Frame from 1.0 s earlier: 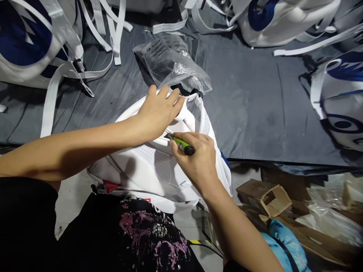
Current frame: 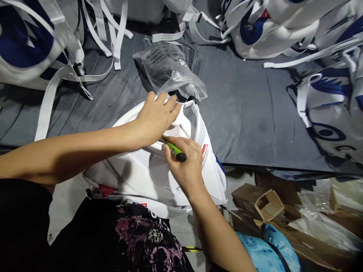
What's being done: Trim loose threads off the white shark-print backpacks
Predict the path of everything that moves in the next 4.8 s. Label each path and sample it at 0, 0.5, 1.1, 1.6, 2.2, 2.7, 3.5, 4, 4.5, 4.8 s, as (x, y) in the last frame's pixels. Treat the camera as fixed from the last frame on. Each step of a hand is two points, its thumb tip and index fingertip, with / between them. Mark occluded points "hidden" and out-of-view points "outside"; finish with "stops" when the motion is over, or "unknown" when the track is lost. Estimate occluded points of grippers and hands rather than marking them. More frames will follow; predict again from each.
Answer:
white shark-print backpack: (155, 162) (156, 163) (158, 163) (157, 161) (160, 164) (167, 171) (168, 169) (168, 162) (167, 161) (165, 160)
green thread trimmer: (174, 149) (173, 148) (180, 150) (177, 147) (172, 145) (165, 143) (159, 146) (156, 140) (155, 139) (153, 138)
left hand: (170, 122)/(181, 104) (167, 124)/(180, 104) (169, 126)/(181, 105) (170, 125)/(181, 105) (155, 134)/(187, 102) (142, 125)/(178, 102) (136, 124)/(169, 92) (137, 122)/(166, 96) stops
right hand: (167, 145)/(164, 140) (168, 145)/(165, 140) (173, 149)/(165, 141) (171, 148)/(166, 138) (164, 144)/(161, 135) (157, 143)/(154, 134) (152, 146)/(147, 137) (147, 138)/(143, 129) stops

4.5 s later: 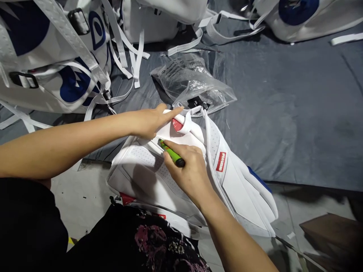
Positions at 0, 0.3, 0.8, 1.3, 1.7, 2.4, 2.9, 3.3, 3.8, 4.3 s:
white shark-print backpack: (186, 175) (183, 175) (183, 174) (182, 172) (179, 175) (175, 166) (175, 167) (175, 173) (166, 186) (162, 184)
green thread trimmer: (171, 153) (169, 151) (173, 152) (167, 151) (169, 149) (194, 117) (205, 102) (254, 100) (203, 148) (170, 155)
small black card: hidden hidden hidden hidden hidden hidden hidden (225, 96) (176, 144) (163, 148)
left hand: (154, 135)/(183, 107) (154, 135)/(183, 108) (153, 134)/(183, 109) (154, 135)/(182, 109) (154, 132)/(180, 109) (153, 131)/(181, 111) (154, 130)/(181, 111) (153, 131)/(180, 110) (155, 134)/(164, 107) (141, 136)/(150, 118)
right hand: (163, 151)/(157, 142) (164, 151)/(159, 142) (166, 152)/(159, 142) (163, 151)/(156, 142) (163, 150)/(156, 141) (197, 105)/(199, 103) (206, 105)/(202, 106) (234, 97)/(228, 99) (192, 144)/(183, 143) (172, 153)/(169, 155)

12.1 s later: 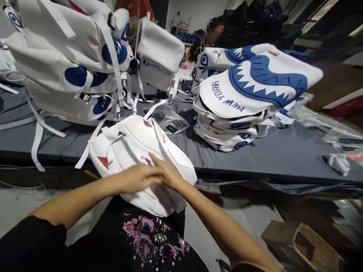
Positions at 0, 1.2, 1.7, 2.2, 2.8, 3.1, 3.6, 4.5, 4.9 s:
white shark-print backpack: (143, 162) (153, 158) (156, 153) (150, 146) (143, 144) (144, 143) (144, 143) (158, 153) (154, 161)
green thread trimmer: hidden (185, 182) (195, 165) (191, 152) (190, 152) (190, 151) (190, 150) (174, 156) (177, 159)
left hand: (158, 178)/(165, 175) (166, 141)/(157, 136) (172, 154)/(168, 147) (173, 154)/(168, 151) (171, 153)/(169, 153) (172, 153)/(169, 153) (172, 153)/(168, 153) (167, 136)/(173, 129) (167, 144)/(181, 126)
right hand: (156, 171)/(146, 155) (184, 177)/(190, 166) (196, 159)/(188, 157) (181, 148)/(182, 150) (180, 148)/(181, 149) (180, 147)/(181, 150) (181, 145)/(181, 148) (167, 158)/(167, 147) (170, 157)/(168, 150)

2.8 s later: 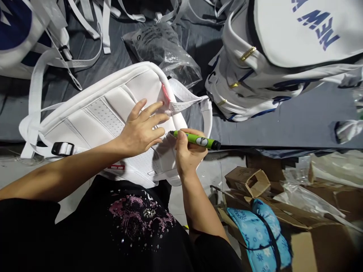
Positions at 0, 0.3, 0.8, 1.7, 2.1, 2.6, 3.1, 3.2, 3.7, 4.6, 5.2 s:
white shark-print backpack: (116, 125) (117, 123) (118, 123) (137, 154) (137, 151) (143, 143) (141, 141) stops
green thread trimmer: (195, 139) (195, 137) (195, 137) (167, 156) (171, 158) (171, 134) (168, 134) (168, 134) (173, 133) (168, 134) (170, 135)
left hand: (163, 138)/(159, 136) (164, 138)/(160, 137) (164, 138)/(158, 136) (155, 119)/(170, 101) (157, 120)/(186, 85) (151, 105)/(177, 81) (145, 103)/(171, 77) (145, 103)/(170, 77) (156, 104)/(185, 83) (158, 102)/(177, 78) (157, 102)/(177, 79)
right hand: (178, 132)/(180, 132) (179, 131)/(180, 132) (180, 128)/(180, 131) (155, 155)/(155, 146) (160, 155)/(158, 144) (161, 135)/(156, 125) (164, 134)/(157, 124) (165, 135)/(158, 124) (168, 133)/(161, 125) (163, 134)/(154, 128) (163, 134)/(154, 126)

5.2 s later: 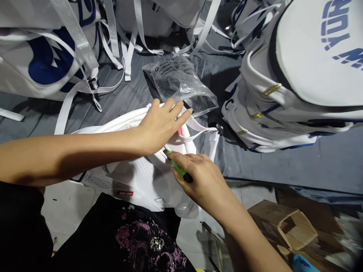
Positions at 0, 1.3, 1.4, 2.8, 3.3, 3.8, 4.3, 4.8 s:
white shark-print backpack: (147, 165) (150, 173) (149, 174) (149, 170) (149, 168) (146, 168) (144, 168) (143, 165)
green thread trimmer: (179, 167) (159, 158) (157, 155) (129, 152) (133, 142) stops
left hand: (168, 131)/(190, 111) (139, 129)/(175, 104) (134, 133)/(172, 99) (125, 123)/(144, 85) (125, 123)/(145, 89) (125, 122)/(146, 91) stops
right hand: (172, 165)/(163, 155) (155, 161)/(149, 149) (151, 157)/(145, 145) (125, 153)/(124, 144) (128, 140)/(125, 130) (129, 140)/(126, 129) (128, 140)/(124, 130) (128, 141)/(123, 132)

